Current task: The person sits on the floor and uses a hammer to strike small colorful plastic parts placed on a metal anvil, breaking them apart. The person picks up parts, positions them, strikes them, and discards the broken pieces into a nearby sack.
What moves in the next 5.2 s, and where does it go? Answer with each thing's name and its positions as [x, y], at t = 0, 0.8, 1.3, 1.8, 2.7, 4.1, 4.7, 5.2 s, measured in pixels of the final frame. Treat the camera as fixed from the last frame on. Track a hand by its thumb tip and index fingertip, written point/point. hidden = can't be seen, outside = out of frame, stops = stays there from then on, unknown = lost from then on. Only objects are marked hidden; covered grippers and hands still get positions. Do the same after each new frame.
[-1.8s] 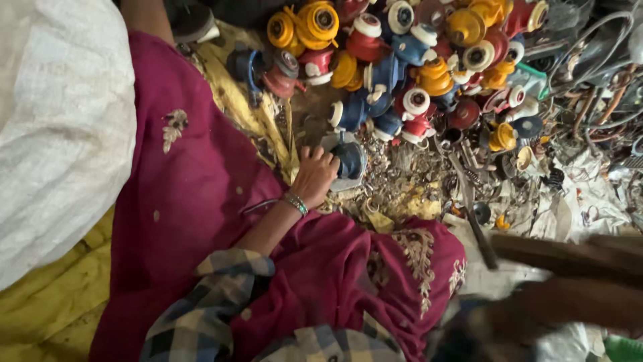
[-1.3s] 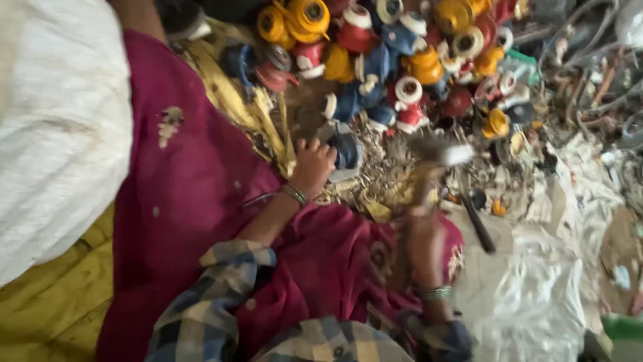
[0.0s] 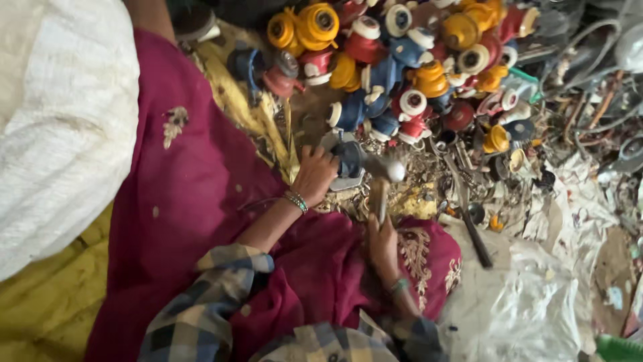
wooden-handled hammer: [380, 196] [378, 212] [380, 211] [380, 210] [379, 210] [379, 209] [378, 211] [390, 202]
left hand: [334, 174]/[333, 165] [336, 174]/[334, 159] [337, 176]/[336, 158] [334, 172]/[335, 156] [346, 153]/[334, 150] [343, 175]/[347, 153] stops

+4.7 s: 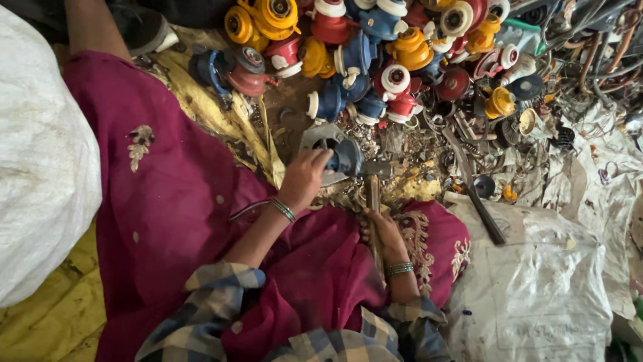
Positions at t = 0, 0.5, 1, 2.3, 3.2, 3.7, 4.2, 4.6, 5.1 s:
wooden-handled hammer: [374, 201] [383, 193] [402, 186] [560, 223] [387, 182] [573, 244] [423, 180] [378, 200] [371, 197]
blue gas regulator body: [342, 157] [339, 152] [340, 154] [337, 151] [333, 147] [333, 150] [331, 143] [334, 156] [361, 159]
left hand: [331, 172]/[328, 151] [331, 168]/[327, 147] [328, 168]/[327, 149] [330, 168]/[327, 148] [329, 169]/[327, 150] [328, 167]/[325, 148] [324, 163]/[320, 144] [338, 174]/[319, 143] [356, 169]/[341, 149]
right hand: [368, 210]/[365, 214] [365, 221]/[375, 214] [380, 209]/[390, 211] [482, 194]/[484, 189] [387, 208]/[391, 212] [553, 217]/[532, 200] [417, 205]/[412, 210] [388, 196]/[372, 202] [376, 195]/[365, 201]

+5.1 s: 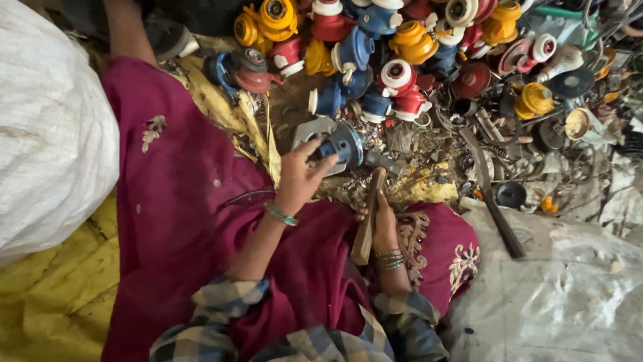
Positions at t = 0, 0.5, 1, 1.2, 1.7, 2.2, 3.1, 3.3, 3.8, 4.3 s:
blue gas regulator body: [342, 147] [331, 154] [336, 167] [341, 161] [339, 161] [345, 155] [333, 178] [422, 148] [395, 143] [331, 178]
left hand: [334, 155]/[325, 137] [315, 149]/[306, 169] [340, 186]/[329, 184] [342, 192]/[338, 185] [233, 141]/[236, 135] [234, 130]/[239, 127] [234, 128]/[238, 124] [237, 131]/[242, 128] [237, 132]/[242, 129] [246, 137]/[251, 135]
right hand: [380, 193]/[369, 198] [382, 192]/[369, 195] [354, 192]/[363, 185] [337, 177]/[358, 173] [327, 173]/[360, 153] [340, 165]/[346, 170] [323, 184]/[345, 174] [376, 182]/[384, 183] [391, 179]/[413, 162] [319, 189]/[345, 175]

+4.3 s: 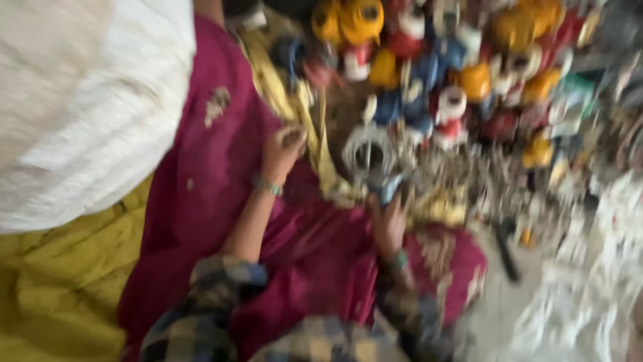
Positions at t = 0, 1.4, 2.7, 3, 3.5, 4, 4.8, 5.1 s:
wooden-handled hammer: [407, 204] [407, 204] [403, 210] [400, 210] [442, 218] [446, 212] [557, 245] [448, 229]
blue gas regulator body: [384, 187] [400, 187] [378, 161] [378, 169] [381, 168] [380, 164] [380, 170] [380, 173]
left hand: [305, 131]/[308, 129] [394, 205]/[389, 171] [371, 174]/[368, 158] [371, 177]/[370, 163] [368, 174]/[369, 165] [369, 167]/[369, 163] [368, 181]/[367, 173] [367, 177]/[367, 175]
right hand: [373, 196]/[395, 186] [420, 192]/[399, 177] [402, 219]/[397, 220] [412, 207]/[400, 209] [426, 235]/[435, 224] [435, 236]/[437, 230] [528, 280]/[535, 258] [451, 237]/[455, 225]

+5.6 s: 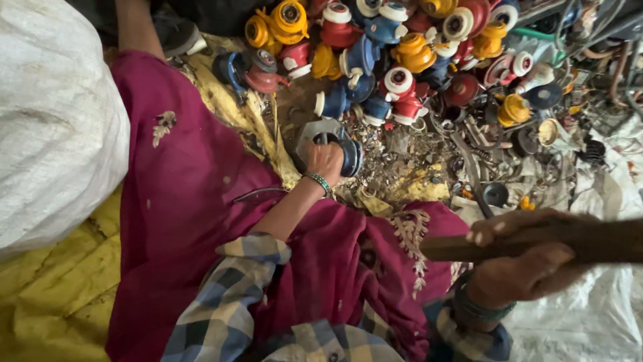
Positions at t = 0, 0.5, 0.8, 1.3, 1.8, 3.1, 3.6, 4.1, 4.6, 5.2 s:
wooden-handled hammer: [578, 243] [395, 199] [402, 198] [388, 191] [519, 202] [394, 182] [395, 181] [359, 179] [382, 194] [350, 222]
blue gas regulator body: [346, 158] [345, 155] [346, 157] [354, 161] [350, 158] [348, 156] [366, 150] [334, 144] [326, 149] [308, 148]
round blue regulator cap: hidden [357, 156] [358, 159] [366, 164] [362, 161] [362, 160] [382, 152] [363, 153] [370, 175] [370, 175]
left hand: [335, 165]/[334, 157] [335, 164]/[333, 159] [334, 163]/[333, 160] [339, 164]/[339, 163] [339, 167]/[336, 160] [336, 163]/[335, 157] [356, 162]/[355, 145] [333, 172]/[325, 116] [313, 148]/[318, 128] [296, 148]/[300, 146]
right hand: [526, 261]/[538, 233] [393, 211]/[387, 215] [399, 218]/[392, 218] [384, 210]/[381, 209] [470, 240]/[467, 213] [380, 194]/[378, 200] [390, 201]/[394, 192] [361, 195]/[367, 192] [386, 199]/[373, 207] [365, 210]/[368, 207]

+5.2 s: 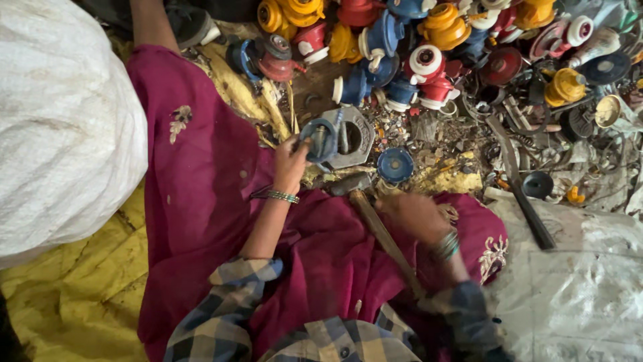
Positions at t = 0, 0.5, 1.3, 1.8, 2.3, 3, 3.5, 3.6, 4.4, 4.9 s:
blue gas regulator body: [320, 141] [311, 141] [293, 141] [118, 176] outside outside outside outside hidden hidden
round blue regulator cap: [395, 165] [395, 165] [395, 165] [395, 165] [392, 173] [403, 155] outside hidden hidden hidden
white woven sack: [64, 131] [64, 131] [64, 131] [64, 131] [64, 131] outside outside outside outside outside
left hand: [308, 141]/[312, 139] [290, 141]/[300, 145] [283, 148]/[285, 139] [70, 179]/[45, 139] outside outside outside outside [136, 151]/[125, 148] [300, 165]/[305, 159]
right hand: [382, 207]/[386, 202] [399, 168]/[407, 158] [403, 158]/[409, 148] [400, 162]/[408, 150] [398, 166]/[404, 154] [413, 151]/[421, 147] outside outside [397, 147]/[401, 138] [392, 154]/[398, 146]

